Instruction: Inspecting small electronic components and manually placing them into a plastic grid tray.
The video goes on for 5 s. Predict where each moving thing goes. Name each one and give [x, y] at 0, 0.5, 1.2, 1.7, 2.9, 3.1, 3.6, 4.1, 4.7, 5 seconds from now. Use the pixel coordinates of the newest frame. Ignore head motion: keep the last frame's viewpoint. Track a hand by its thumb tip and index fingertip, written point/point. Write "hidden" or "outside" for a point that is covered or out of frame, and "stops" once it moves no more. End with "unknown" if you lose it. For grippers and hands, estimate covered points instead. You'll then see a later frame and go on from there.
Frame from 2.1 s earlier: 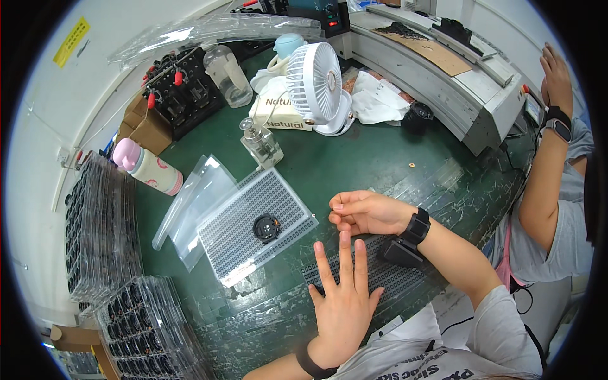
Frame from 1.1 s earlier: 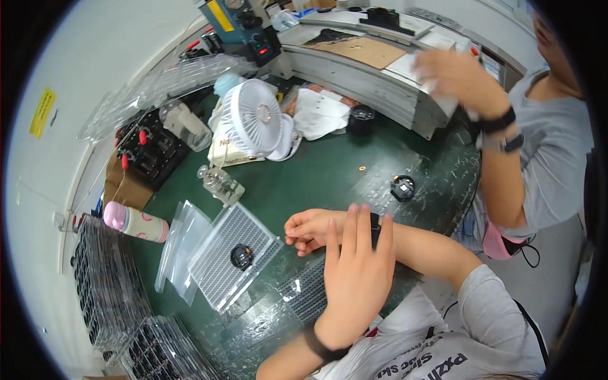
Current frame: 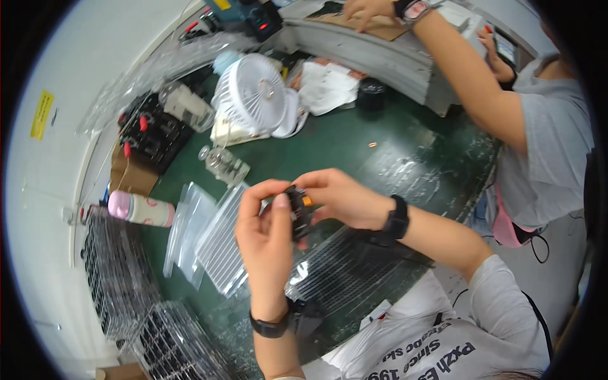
round black watch case with orange button: [296, 211] [272, 235] [285, 244] [283, 244] [280, 244] [280, 246] [280, 247] [257, 246] [244, 240] [246, 240]
left hand: [280, 193]/[286, 184] [269, 220]/[281, 211] [283, 224]/[292, 219] [284, 223]/[292, 218] [276, 223]/[282, 211] [276, 225]/[280, 211] [280, 227]/[281, 212] [250, 226]/[249, 212] [234, 229]/[234, 227] [238, 230]/[237, 227]
right hand: [294, 194]/[290, 198] [293, 211]/[287, 220] [296, 231]/[295, 230] [297, 234]/[296, 232] [297, 244]/[285, 213] [296, 251]/[281, 217] [294, 250]/[282, 219] [295, 250]/[284, 219] [307, 228]/[307, 220] [317, 246]/[314, 232]

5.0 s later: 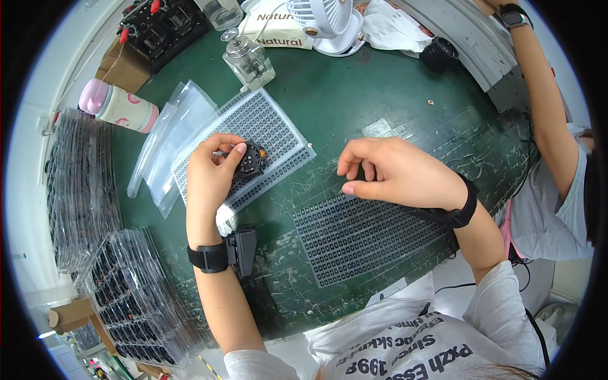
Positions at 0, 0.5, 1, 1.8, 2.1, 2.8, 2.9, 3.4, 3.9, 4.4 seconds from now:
left hand: [241, 146]/[240, 143] [281, 161]/[271, 149] [331, 208]/[322, 193] stops
right hand: [352, 191]/[350, 173] [353, 207]/[346, 189] [353, 199]/[350, 188] [347, 195]/[349, 191] stops

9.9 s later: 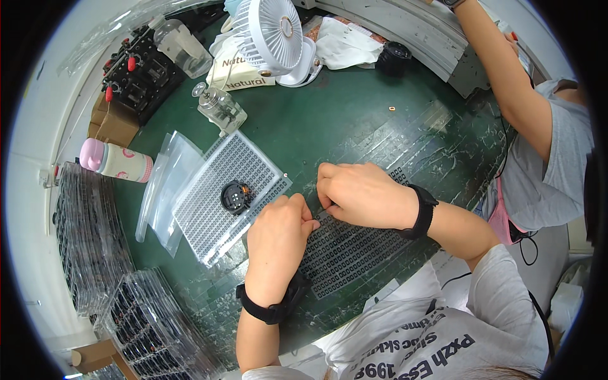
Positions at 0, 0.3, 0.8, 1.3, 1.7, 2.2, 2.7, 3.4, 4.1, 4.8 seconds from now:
left hand: [313, 225]/[300, 221] [311, 224]/[298, 220] [315, 226]/[309, 214] [313, 223]/[312, 213] [314, 224]/[308, 216] [312, 227]/[297, 223] [312, 225]/[290, 227] [311, 222]/[305, 219] [314, 224]/[307, 215] [310, 225]/[289, 218]

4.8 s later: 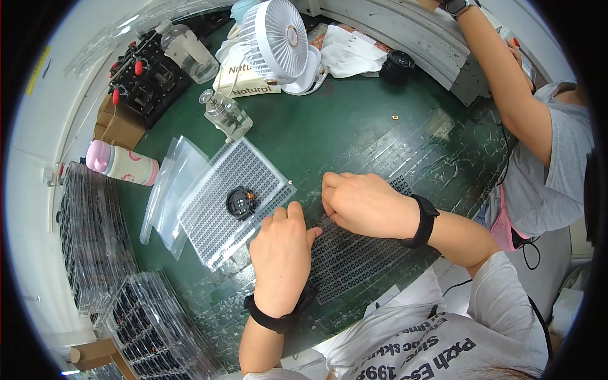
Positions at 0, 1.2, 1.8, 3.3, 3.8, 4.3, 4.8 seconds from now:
left hand: [314, 232]/[294, 224] [317, 232]/[315, 222] [317, 231]/[309, 225] [315, 233]/[301, 229] [316, 234]/[301, 229] [316, 233]/[305, 226] [316, 232]/[308, 223]

